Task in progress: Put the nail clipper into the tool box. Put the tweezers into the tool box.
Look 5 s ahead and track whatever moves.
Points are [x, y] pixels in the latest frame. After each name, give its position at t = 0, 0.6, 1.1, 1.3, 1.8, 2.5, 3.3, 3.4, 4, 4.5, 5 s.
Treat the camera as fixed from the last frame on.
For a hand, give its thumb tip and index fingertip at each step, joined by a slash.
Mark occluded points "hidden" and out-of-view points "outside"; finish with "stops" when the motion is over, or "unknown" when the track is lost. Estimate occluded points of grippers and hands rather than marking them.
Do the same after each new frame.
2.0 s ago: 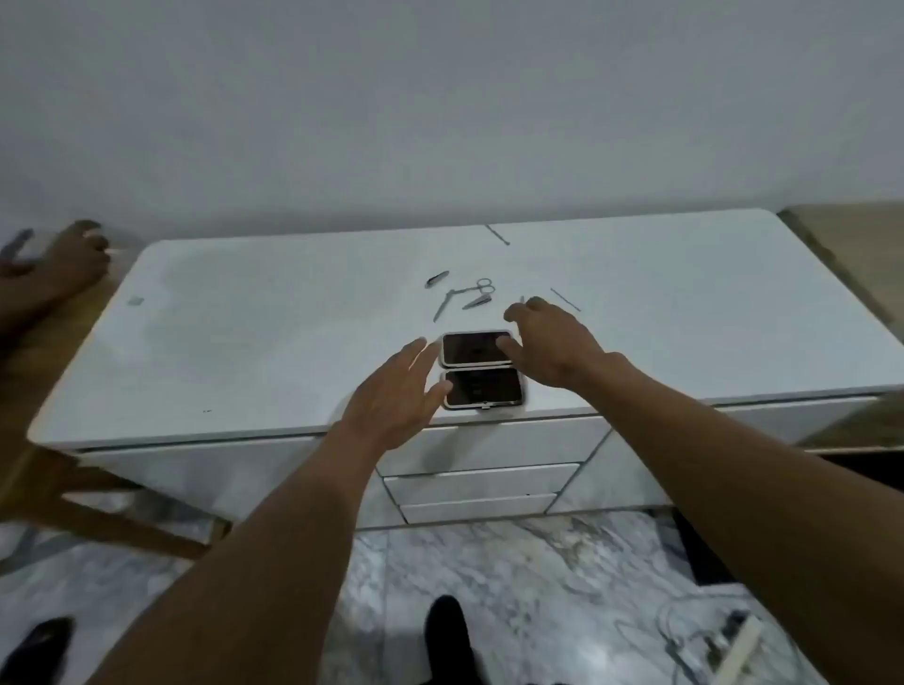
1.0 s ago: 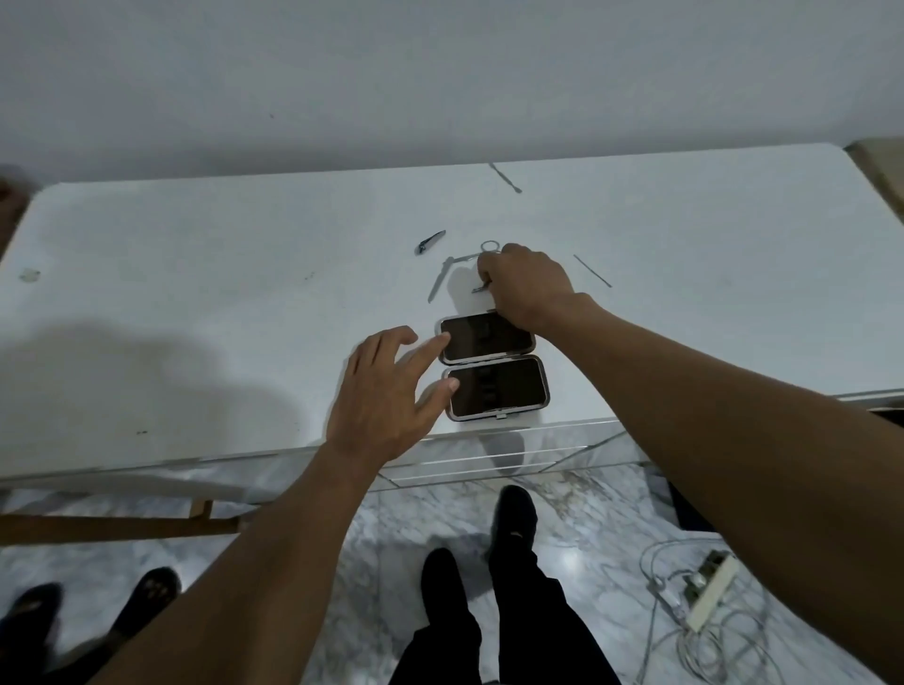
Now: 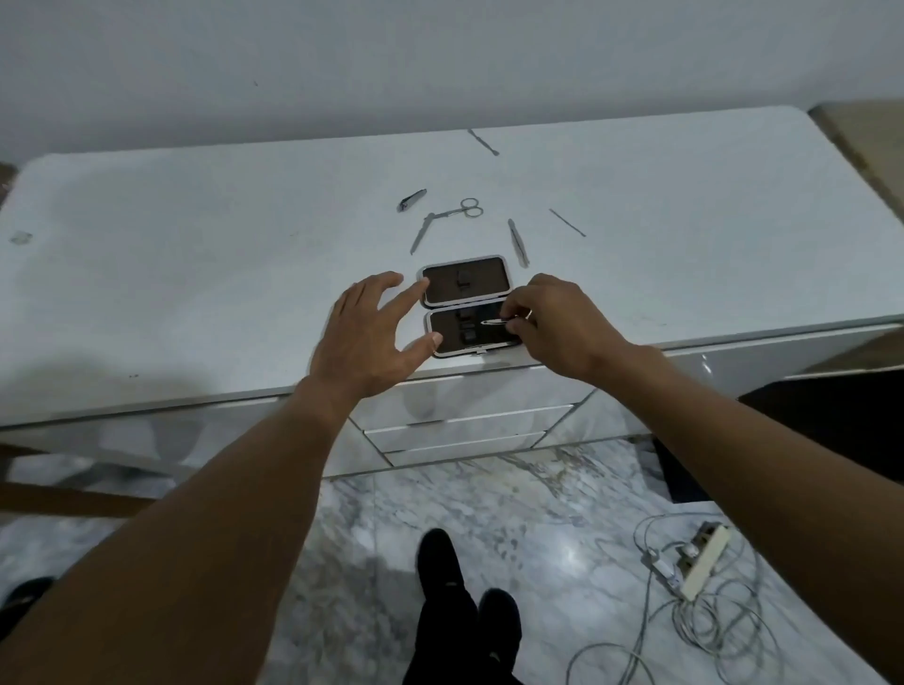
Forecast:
silver nail clipper: [497, 322] [490, 334] [483, 333] [475, 333] [463, 335] stops
silver nail clipper: [411, 201] [411, 201] [411, 201] [411, 201] [411, 201] [411, 201] hidden hidden hidden [472, 247] [493, 308]
right hand: [514, 317]/[505, 316] [513, 324]/[500, 331] [508, 328]/[491, 310] [503, 330]/[486, 306] [490, 331]/[473, 304] [455, 239]/[456, 232] [403, 189]/[402, 189] [395, 192]/[400, 194] [411, 199]/[405, 208] [481, 245]/[463, 242] [509, 305]/[501, 301]

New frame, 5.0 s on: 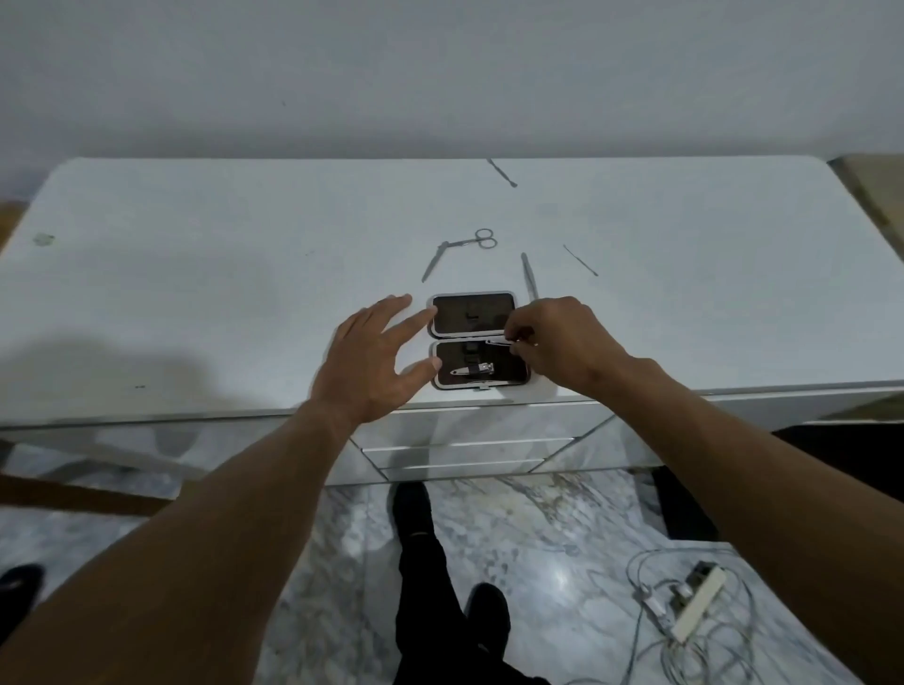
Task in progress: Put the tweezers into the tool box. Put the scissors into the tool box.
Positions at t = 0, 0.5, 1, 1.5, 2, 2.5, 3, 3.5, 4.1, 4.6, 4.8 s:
silver nail clipper: [500, 343] [488, 345] [469, 348] stops
small scissors: [475, 240] [475, 240] [475, 240] [475, 240] [475, 240] [472, 242] [473, 239] [496, 283] [522, 356] [513, 356] [501, 357]
right hand: [516, 343]/[509, 337] [502, 344]/[496, 342] [494, 343]/[477, 342] [491, 343]/[477, 331] [503, 266]/[494, 271] [494, 236]/[488, 235] [500, 234]/[497, 233] [525, 281]/[524, 279] [550, 343]/[559, 340] [539, 343]/[544, 339] [528, 341]/[530, 337]

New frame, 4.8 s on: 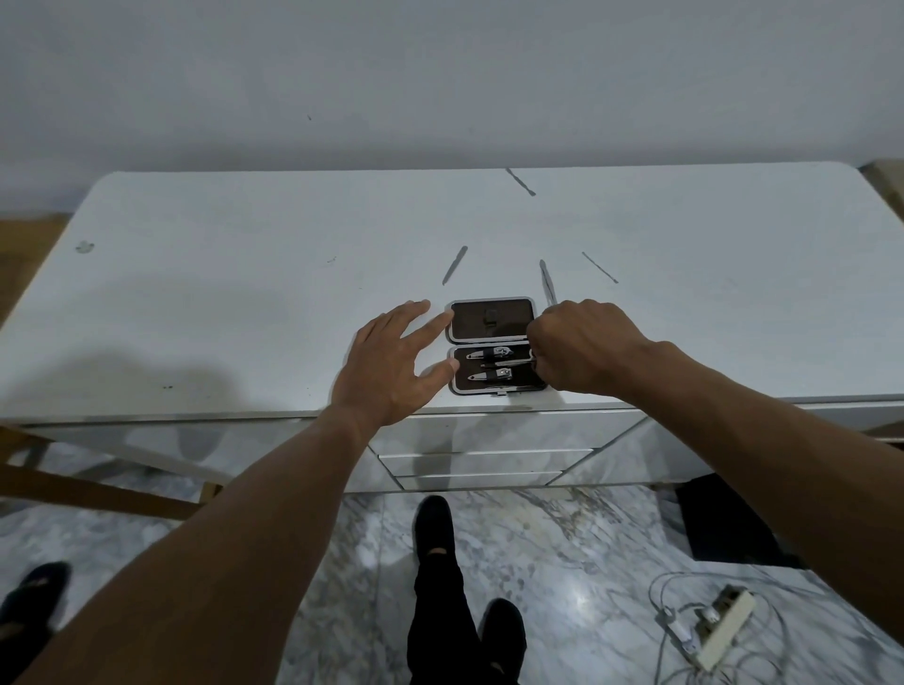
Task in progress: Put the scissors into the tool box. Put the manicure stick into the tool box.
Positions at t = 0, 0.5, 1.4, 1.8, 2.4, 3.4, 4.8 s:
metal tweezers: [548, 284] [548, 284] [548, 284] [548, 284] [548, 284] [532, 285] [496, 318]
right hand: [547, 347]/[549, 343] [533, 351]/[532, 348] [531, 349]/[532, 349] [533, 349]/[532, 348] [562, 286]/[558, 286] [569, 288]/[549, 290] [525, 318]/[512, 318]

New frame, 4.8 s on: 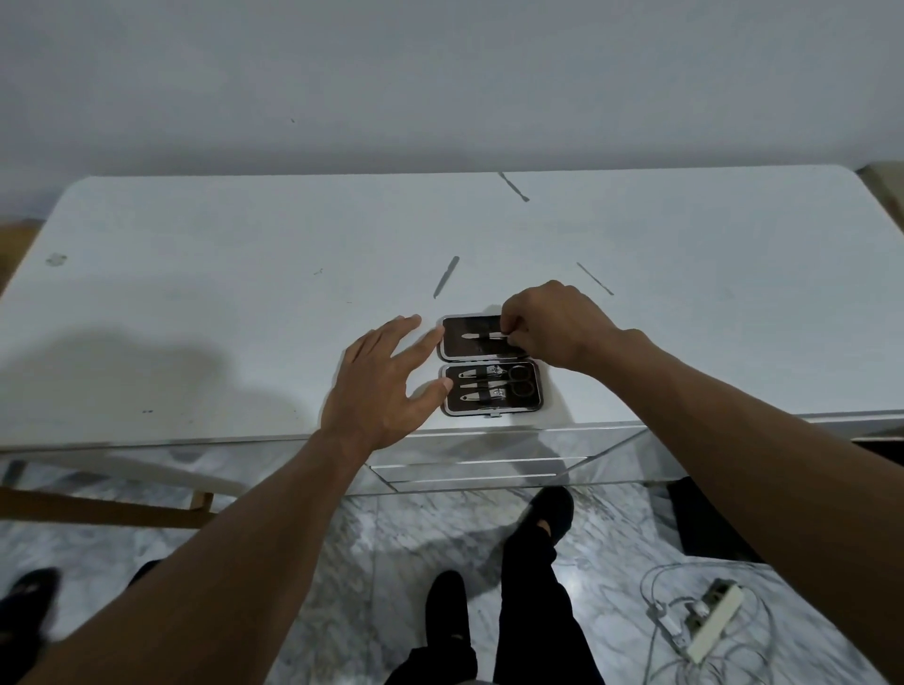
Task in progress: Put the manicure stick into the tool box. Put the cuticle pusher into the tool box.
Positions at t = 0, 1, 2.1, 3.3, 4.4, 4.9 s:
flat metal manicure stick: [446, 277] [446, 277] [446, 277] [443, 263] [529, 332] [511, 345]
right hand: [519, 336]/[506, 334] [506, 336]/[493, 334] [483, 296]/[482, 301] [465, 273]/[462, 264] [534, 334]/[520, 336] [546, 334]/[524, 333]

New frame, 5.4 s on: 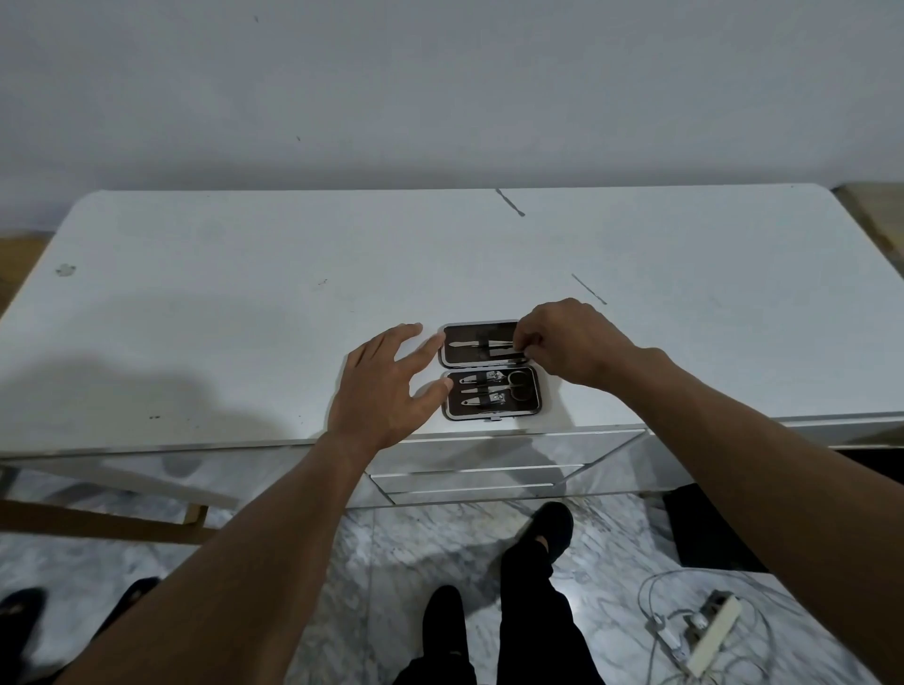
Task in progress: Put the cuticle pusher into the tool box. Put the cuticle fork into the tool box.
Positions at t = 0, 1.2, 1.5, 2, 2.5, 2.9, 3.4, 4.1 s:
flat metal manicure stick: [506, 352] [498, 351] [478, 355] stops
right hand: [538, 346]/[516, 349] [534, 345]/[512, 349] [509, 343]/[493, 347] [525, 343]/[509, 348] [515, 342]/[498, 347] [518, 345]/[505, 350] [515, 271]/[522, 258] [521, 225]/[516, 225]

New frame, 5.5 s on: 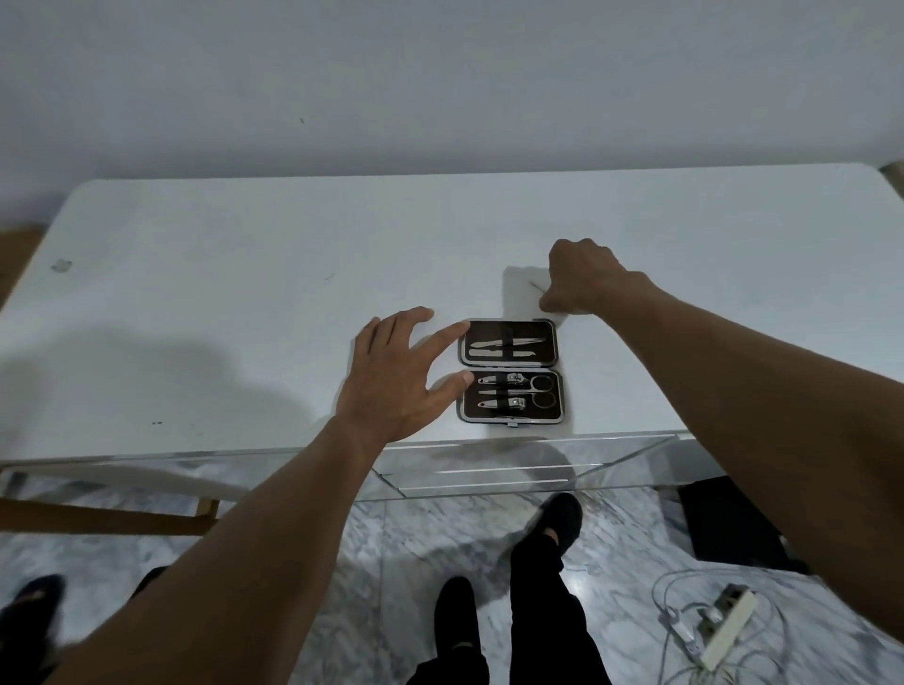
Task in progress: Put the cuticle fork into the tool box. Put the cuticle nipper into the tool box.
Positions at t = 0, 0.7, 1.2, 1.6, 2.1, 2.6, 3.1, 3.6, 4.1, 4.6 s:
slim metal cuticle pusher: [540, 288] [551, 304] [550, 336] [532, 325] [512, 328] [501, 330] stops
right hand: [557, 301]/[566, 287] [568, 310]/[569, 315] [572, 330]/[557, 332] [559, 318]/[540, 322] [550, 322]/[532, 330] [539, 322]/[524, 328] [531, 315]/[530, 323] [639, 295]/[623, 297] [621, 297]/[625, 282] [623, 295]/[629, 297]

